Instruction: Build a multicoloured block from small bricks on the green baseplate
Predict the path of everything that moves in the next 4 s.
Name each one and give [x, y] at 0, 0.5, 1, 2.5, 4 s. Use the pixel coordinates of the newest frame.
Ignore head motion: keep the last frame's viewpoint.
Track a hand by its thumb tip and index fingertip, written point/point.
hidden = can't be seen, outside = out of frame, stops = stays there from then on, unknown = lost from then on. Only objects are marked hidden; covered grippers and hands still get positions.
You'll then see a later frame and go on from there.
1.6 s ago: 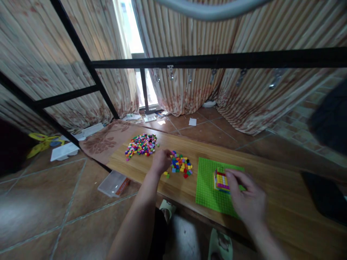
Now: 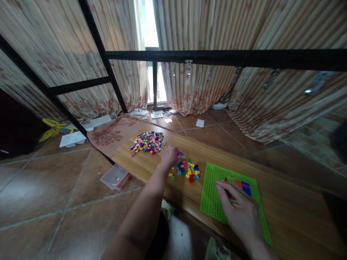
magenta brick: [179, 154] [188, 148] [231, 175] [172, 144] [241, 180]
left hand: [179, 155]/[179, 153] [188, 152]/[187, 150] [237, 185]/[237, 179] [172, 144]/[172, 142] [238, 180]/[242, 183]
right hand: [219, 189]/[215, 187] [237, 182]/[231, 180] [234, 177]/[230, 178] [178, 164]/[179, 163] [195, 179]/[194, 173]

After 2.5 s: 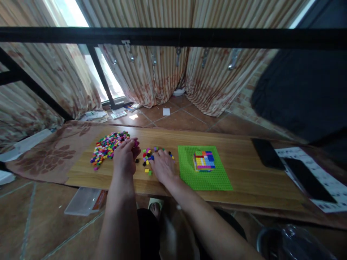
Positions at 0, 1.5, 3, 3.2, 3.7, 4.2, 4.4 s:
magenta brick: [136, 142] [204, 152] [208, 154] [207, 154] [207, 154] hidden hidden
left hand: [136, 142]/[136, 140] [202, 153]/[205, 155] [209, 162]/[208, 158] [207, 161]/[209, 156] [206, 160]/[208, 150] [205, 161]/[206, 145] [207, 161]/[206, 146]
right hand: [151, 160]/[152, 158] [170, 166]/[168, 162] [216, 156]/[211, 154] [216, 157]/[211, 154] [211, 154]/[208, 154] [208, 154]/[206, 155] [207, 155]/[206, 155]

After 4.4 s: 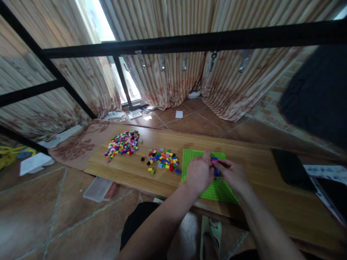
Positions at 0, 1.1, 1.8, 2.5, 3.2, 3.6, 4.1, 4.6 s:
pink brick: hidden hidden [155, 146] [182, 153] [154, 140] [175, 146] [211, 162] [210, 163]
left hand: [211, 167]/[212, 152] [147, 152]/[152, 145] [157, 149]/[158, 148] [181, 158]/[185, 157] [159, 143]/[155, 141] [180, 150]/[177, 147] [209, 166]/[211, 160] [210, 166]/[210, 159]
right hand: [213, 161]/[213, 161] [222, 159]/[221, 160] [224, 154]/[223, 153] [185, 152]/[184, 154] [168, 171]/[165, 170] [190, 155]/[186, 155] [228, 153]/[226, 153] [226, 156]/[223, 156]

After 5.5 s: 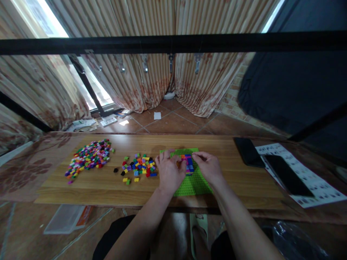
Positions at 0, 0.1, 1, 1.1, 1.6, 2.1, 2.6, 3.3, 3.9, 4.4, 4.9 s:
left hand: [184, 161]/[182, 163] [184, 161]/[182, 163] [183, 160]/[182, 162] [181, 161]/[182, 162] [183, 159]/[183, 163] [183, 165]/[183, 162] [183, 166]/[184, 164] [139, 164]/[144, 159] [145, 162]/[149, 158] [144, 163]/[147, 160] [150, 155]/[152, 155]
right hand: [193, 155]/[191, 155] [192, 155]/[191, 156] [190, 158]/[189, 156] [190, 158]/[189, 156] [190, 158]/[189, 156] [186, 160]/[187, 157] [185, 160]/[187, 158] [197, 151]/[198, 153] [192, 154]/[193, 153] [193, 153]/[193, 153] [195, 152]/[194, 152]

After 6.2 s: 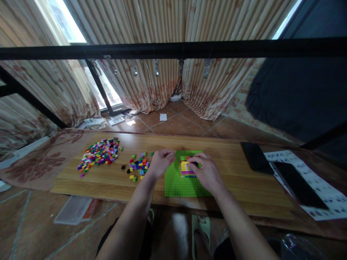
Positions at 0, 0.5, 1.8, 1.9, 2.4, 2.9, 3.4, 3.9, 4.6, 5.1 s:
dark blue brick: hidden hidden hidden hidden hidden hidden hidden hidden [177, 163] [189, 164]
left hand: [175, 154]/[176, 158] [182, 161]/[182, 161] [181, 160]/[183, 158] [179, 157]/[181, 159] [135, 155]/[137, 150] [139, 168]/[144, 162] [142, 164]/[145, 161] [152, 176]/[157, 172] [176, 164]/[181, 164] [186, 165]/[190, 165]
right hand: [189, 162]/[186, 163] [190, 161]/[189, 158] [187, 158]/[189, 155] [191, 155]/[191, 155] [198, 153]/[198, 154] stops

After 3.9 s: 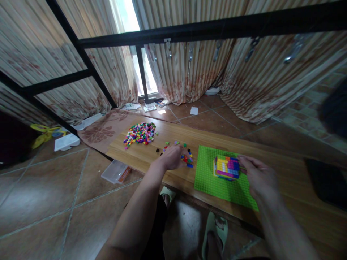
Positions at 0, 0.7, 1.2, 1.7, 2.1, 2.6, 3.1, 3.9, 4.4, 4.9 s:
dark blue brick: hidden [216, 159] [228, 163] [226, 160] [225, 161] stops
left hand: [184, 164]/[190, 161] [214, 159]/[219, 161] [225, 163]/[229, 165] [224, 163]/[229, 161] [220, 161]/[225, 157] [221, 159]/[222, 155] [213, 151]/[215, 147] unknown
right hand: [239, 158]/[238, 157] [241, 155]/[239, 155] [241, 155]/[238, 156] [240, 156]/[236, 156] [226, 159]/[230, 154] [226, 159]/[229, 154] [232, 156]/[232, 154] [240, 155]/[239, 154] [246, 155]/[245, 153] [236, 156]/[233, 153]

